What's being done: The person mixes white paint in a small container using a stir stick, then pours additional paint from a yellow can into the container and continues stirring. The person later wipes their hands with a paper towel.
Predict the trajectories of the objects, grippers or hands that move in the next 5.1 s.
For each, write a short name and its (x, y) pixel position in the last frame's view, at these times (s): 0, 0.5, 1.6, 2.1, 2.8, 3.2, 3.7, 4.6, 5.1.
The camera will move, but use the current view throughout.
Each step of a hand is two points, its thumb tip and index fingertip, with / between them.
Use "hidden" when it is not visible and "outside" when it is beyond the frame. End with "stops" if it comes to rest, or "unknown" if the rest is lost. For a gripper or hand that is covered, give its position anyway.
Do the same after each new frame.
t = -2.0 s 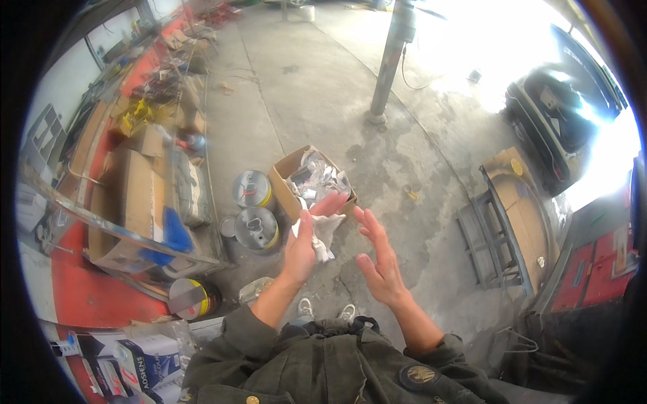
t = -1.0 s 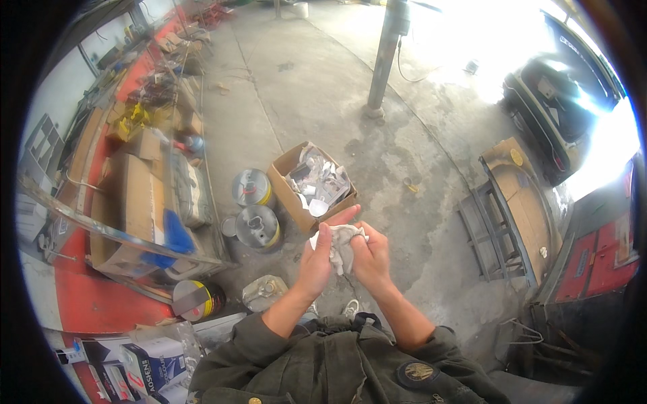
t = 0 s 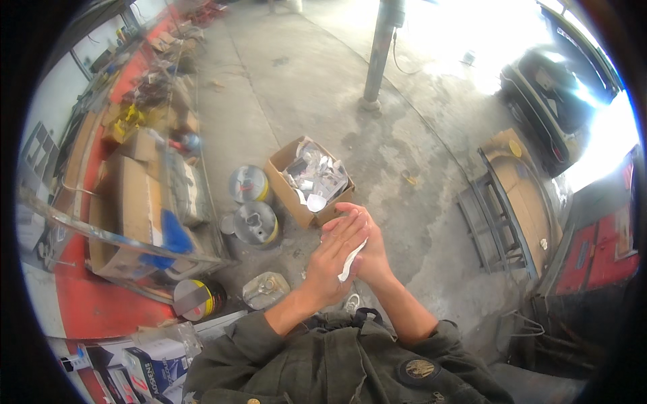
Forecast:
white paper towel: (350, 261) (352, 267) (301, 233) (318, 247) (339, 221) (382, 195) (339, 130) (362, 157) (328, 133)
left hand: (362, 254)/(367, 227) (373, 278)/(387, 258) (286, 228)/(308, 214) (327, 236)/(339, 230) (339, 214)/(355, 217) (378, 203)/(387, 184) (341, 124)/(342, 123) (357, 162)/(369, 141) (322, 125)/(326, 127)
right hand: (329, 239)/(338, 206) (326, 241)/(322, 215) (334, 258)/(326, 212) (329, 272)/(332, 261) (354, 204)/(352, 212) (409, 145)/(397, 151) (383, 169)/(371, 143) (381, 156)/(366, 149) (383, 167)/(370, 152)

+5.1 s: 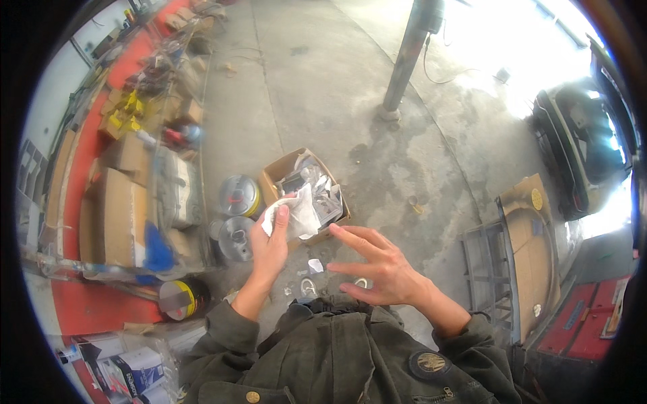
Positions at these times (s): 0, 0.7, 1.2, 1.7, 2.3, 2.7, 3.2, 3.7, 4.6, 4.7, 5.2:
white paper towel: (293, 214) (331, 274) (295, 237) (373, 252) (384, 238) (349, 225) (344, 225) (330, 210) (360, 219) (372, 215) (354, 235)
left hand: (285, 206)/(294, 201) (336, 279)/(347, 249) (269, 230)/(286, 218) (397, 284)/(398, 237) (318, 224)/(365, 209) (299, 223)/(346, 202) (305, 215)/(342, 197) (318, 202)/(351, 187) (373, 259)/(373, 209) (371, 259)/(373, 210) (362, 269)/(369, 257)
right hand: (350, 283)/(333, 269) (344, 291)/(331, 262) (341, 285)/(341, 235) (435, 211)/(391, 180) (308, 295)/(278, 246) (313, 289)/(299, 237) (317, 289)/(304, 234) (329, 242)/(331, 226) (380, 210)/(362, 205) (389, 207)/(374, 200) (361, 219)/(352, 235)

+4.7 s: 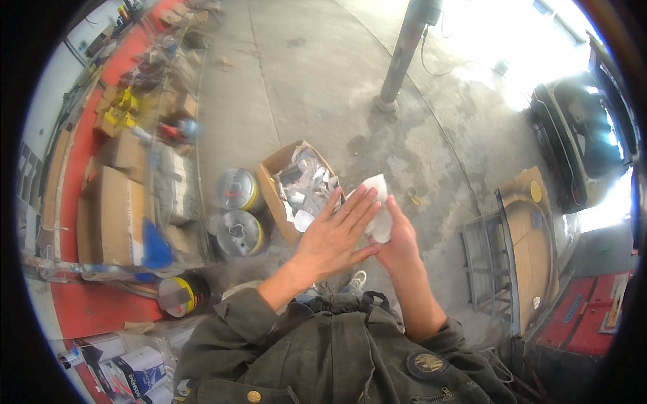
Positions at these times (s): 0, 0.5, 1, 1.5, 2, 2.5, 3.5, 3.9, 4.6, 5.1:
white paper towel: (374, 207) (357, 227) (354, 181) (373, 205) (335, 215) (328, 224) (332, 248) (337, 241) (350, 225) (292, 186)
left hand: (374, 251)/(376, 202) (365, 262)/(372, 249) (297, 188)/(347, 170) (349, 206)/(355, 177) (340, 227)/(344, 206) (340, 245)/(335, 227) (348, 279)/(351, 274) (354, 285)/(353, 286) (361, 221)/(361, 227) (271, 179)/(285, 171)
right hand: (392, 198)/(376, 192) (363, 211)/(354, 227) (348, 204)/(350, 179) (390, 194)/(374, 186) (327, 233)/(330, 215) (323, 239)/(323, 235) (334, 246)/(333, 250) (334, 249)/(345, 253) (355, 205)/(345, 217) (361, 216)/(348, 200)

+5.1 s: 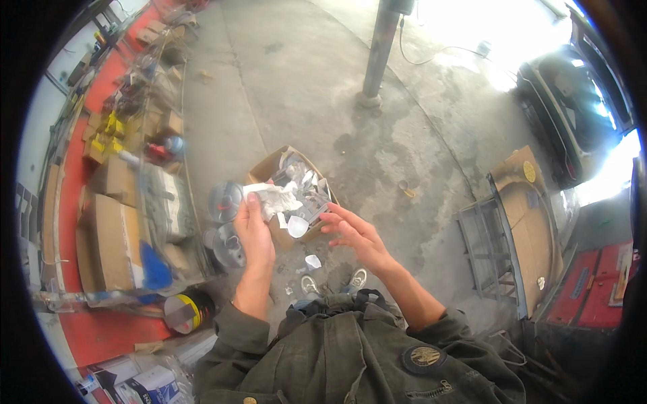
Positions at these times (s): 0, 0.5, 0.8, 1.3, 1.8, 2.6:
white paper towel: (271, 199) (334, 220) (287, 210) (308, 215) (335, 215) (388, 161)
left hand: (249, 194)/(264, 184) (319, 218)/(343, 223) (260, 206)/(280, 193) (280, 221)/(297, 215) (334, 220)/(342, 216) (387, 166)/(386, 161)
right hand: (342, 222)/(329, 206) (335, 239)/(312, 238) (399, 207)/(334, 198) (300, 281)/(291, 233) (332, 236)/(329, 222) (435, 106)/(413, 107)

